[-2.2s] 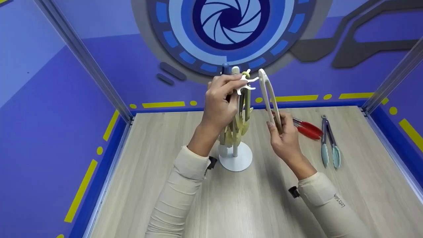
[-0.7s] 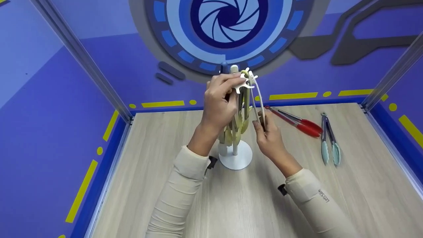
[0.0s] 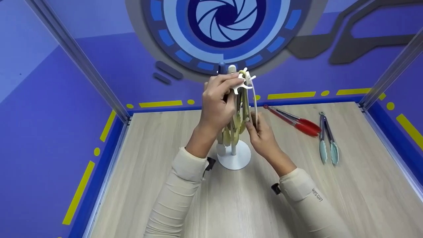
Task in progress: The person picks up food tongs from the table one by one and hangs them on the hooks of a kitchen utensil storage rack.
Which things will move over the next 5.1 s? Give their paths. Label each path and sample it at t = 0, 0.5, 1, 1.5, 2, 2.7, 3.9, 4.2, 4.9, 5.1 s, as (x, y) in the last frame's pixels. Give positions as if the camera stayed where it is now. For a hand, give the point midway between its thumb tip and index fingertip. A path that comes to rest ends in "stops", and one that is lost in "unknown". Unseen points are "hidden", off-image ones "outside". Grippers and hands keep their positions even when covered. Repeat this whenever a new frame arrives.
right hand: (249, 122) (245, 125) (244, 126) (246, 126) (246, 128) (258, 125) (322, 135) (332, 142) stops

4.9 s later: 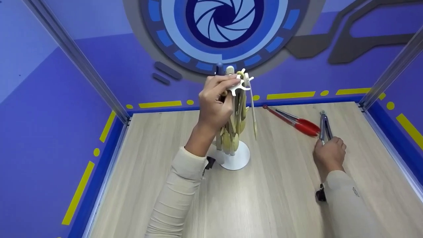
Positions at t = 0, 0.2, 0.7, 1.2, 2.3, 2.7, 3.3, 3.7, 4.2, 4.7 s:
teal-tipped metal tongs: (326, 134) (327, 134) (333, 133) (333, 131) (309, 115) (290, 109) (264, 111) (253, 114) (246, 116) (243, 117)
right hand: (330, 142) (331, 141) (336, 141) (338, 141) (313, 132) (298, 129) (284, 134) (279, 136) (271, 137) (269, 137)

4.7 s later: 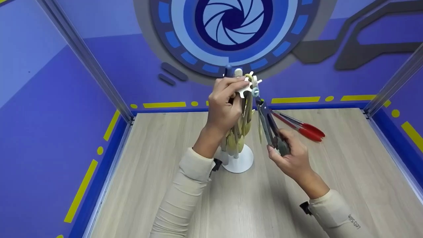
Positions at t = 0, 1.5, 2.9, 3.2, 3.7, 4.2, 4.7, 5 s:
teal-tipped metal tongs: (269, 124) (257, 120) (259, 120) (259, 119) (259, 117) (253, 116) stops
right hand: (275, 141) (258, 134) (257, 134) (258, 134) (259, 134) (269, 131) (296, 129) (299, 130)

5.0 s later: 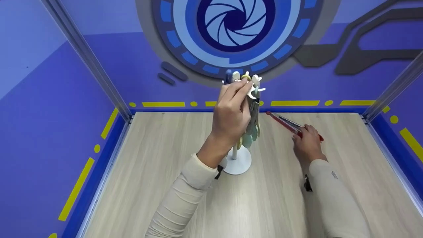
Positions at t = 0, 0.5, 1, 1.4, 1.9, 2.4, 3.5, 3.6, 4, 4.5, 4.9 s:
red-tipped metal tongs: (295, 128) (295, 128) (295, 127) (295, 128) (295, 128) (294, 124) (281, 127) (282, 129) (282, 129) (274, 132) (271, 133)
right hand: (297, 133) (297, 135) (299, 135) (299, 135) (300, 137) (300, 137) (287, 150) (287, 152) (286, 153) (280, 155) (278, 155)

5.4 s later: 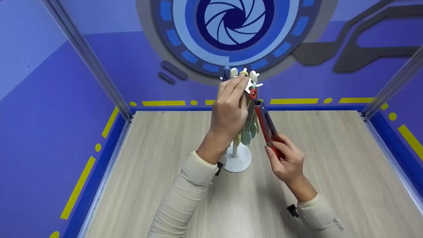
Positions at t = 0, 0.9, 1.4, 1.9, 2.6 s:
red-tipped metal tongs: (267, 126) (257, 122) (253, 123) (253, 121) (255, 120)
right hand: (269, 148) (257, 145) (252, 141) (250, 137) (248, 137)

